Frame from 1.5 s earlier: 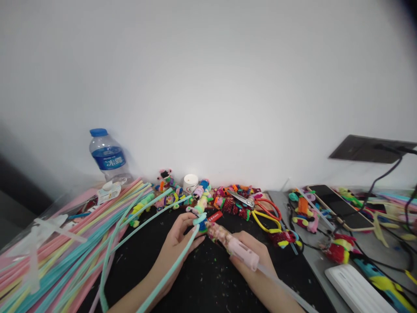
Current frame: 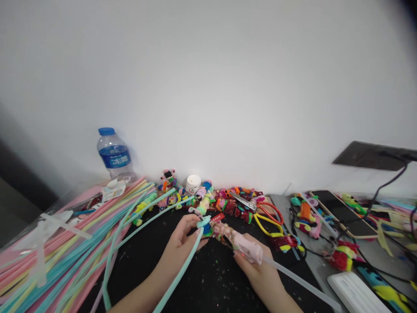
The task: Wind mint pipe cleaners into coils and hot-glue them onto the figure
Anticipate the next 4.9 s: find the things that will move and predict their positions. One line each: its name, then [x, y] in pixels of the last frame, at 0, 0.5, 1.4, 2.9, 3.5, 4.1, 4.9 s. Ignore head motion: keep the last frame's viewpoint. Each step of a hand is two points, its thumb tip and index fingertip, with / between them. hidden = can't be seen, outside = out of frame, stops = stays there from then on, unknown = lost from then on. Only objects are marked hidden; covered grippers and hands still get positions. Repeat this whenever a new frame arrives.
blue-green figure with mint pipe cleaner coil: [205, 226] [206, 226] [196, 218] [187, 210] [188, 210] [189, 211] [190, 213]
pink hot glue gun: [242, 244] [244, 243] [236, 237] [220, 274] stops
small red lighter: [218, 217] [218, 217] [218, 217] [218, 217] [227, 228] [253, 228] [259, 228]
left hand: [203, 228]/[200, 222] [203, 229]/[200, 222] [193, 221]/[191, 215] [185, 217]/[181, 209] [185, 218]/[182, 209] stops
right hand: [235, 249]/[243, 260] [237, 248]/[242, 257] [239, 245]/[236, 235] [224, 244]/[211, 226] [235, 229]/[231, 231] [263, 232]/[261, 233] [260, 230]/[265, 239]

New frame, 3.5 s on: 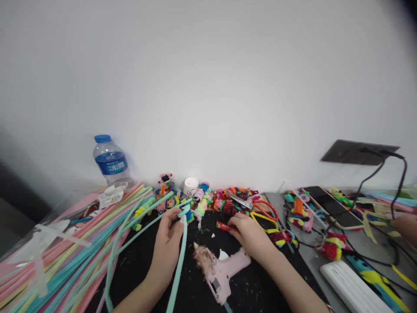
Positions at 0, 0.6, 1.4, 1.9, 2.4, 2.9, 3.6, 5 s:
blue-green figure with mint pipe cleaner coil: [186, 212] [188, 213] [189, 214] [188, 214] [188, 214] [205, 228] [214, 242] [218, 248]
pink hot glue gun: [220, 271] [220, 271] [220, 271] [219, 271] [223, 243] stops
small red lighter: [224, 227] [249, 225] [255, 225] [253, 229] stops
left hand: [184, 220]/[181, 212] [186, 221]/[183, 213] [187, 222]/[183, 213] [185, 221]/[182, 212] [185, 220]/[182, 212] [200, 235]/[205, 228] [211, 241]/[212, 237] [211, 244]/[212, 237]
right hand: [233, 228]/[229, 230] [260, 229]/[258, 230] [257, 227]/[261, 235] [237, 278]/[224, 257] [238, 249]/[230, 236] [221, 276]/[211, 253] [237, 250]/[231, 251] [235, 245]/[232, 254]

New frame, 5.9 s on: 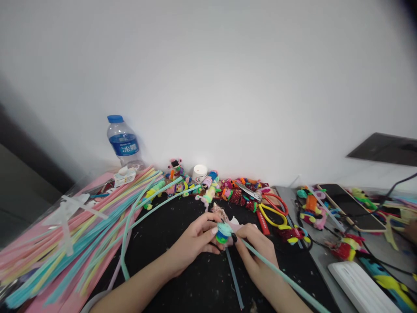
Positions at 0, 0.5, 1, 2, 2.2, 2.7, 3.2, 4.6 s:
blue-green figure with mint pipe cleaner coil: [223, 234] [223, 233] [216, 220] [215, 218] [215, 217] [217, 218] [223, 227] [224, 234]
small red lighter: [263, 223] [263, 223] [264, 219] [289, 196] [280, 198] stops
left hand: [219, 229]/[222, 224] [225, 239]/[220, 226] [217, 226]/[211, 215] [217, 225]/[211, 214] [216, 224]/[211, 213] [217, 225]/[215, 215] [221, 234]/[218, 224] [220, 229]/[218, 225]
right hand: [238, 237]/[237, 247] [237, 235]/[235, 245] [264, 224]/[262, 223] [295, 203]/[294, 204] [288, 203]/[285, 200] [232, 232]/[236, 239] [238, 229]/[238, 241] [238, 232]/[236, 241]

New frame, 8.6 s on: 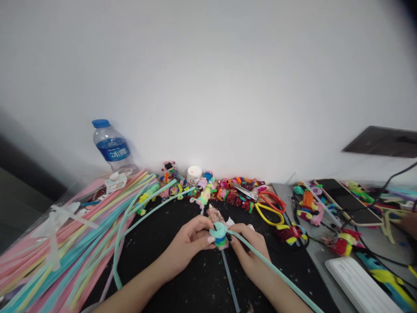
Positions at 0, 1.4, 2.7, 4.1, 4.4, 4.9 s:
right hand: [231, 234]/[227, 239] [229, 233]/[227, 240] [229, 235]/[229, 247] [227, 239]/[229, 250] [226, 238]/[229, 249] [231, 233]/[232, 248]

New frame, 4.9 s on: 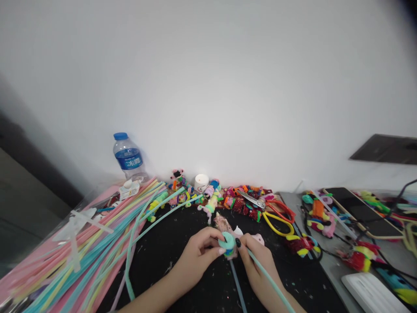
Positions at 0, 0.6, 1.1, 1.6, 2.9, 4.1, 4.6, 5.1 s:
left hand: [224, 251]/[226, 244] [225, 251]/[227, 246] [224, 255]/[232, 254] [222, 257]/[230, 259] [223, 247]/[224, 243] [222, 241]/[223, 237] [223, 241]/[224, 239] [226, 257]/[230, 235]
right hand: [239, 242]/[241, 258] [240, 242]/[243, 260] [235, 244]/[238, 261] [241, 251]/[242, 252] [233, 253]/[235, 262] [237, 251]/[232, 246] [236, 248]/[230, 248] [236, 247]/[235, 253]

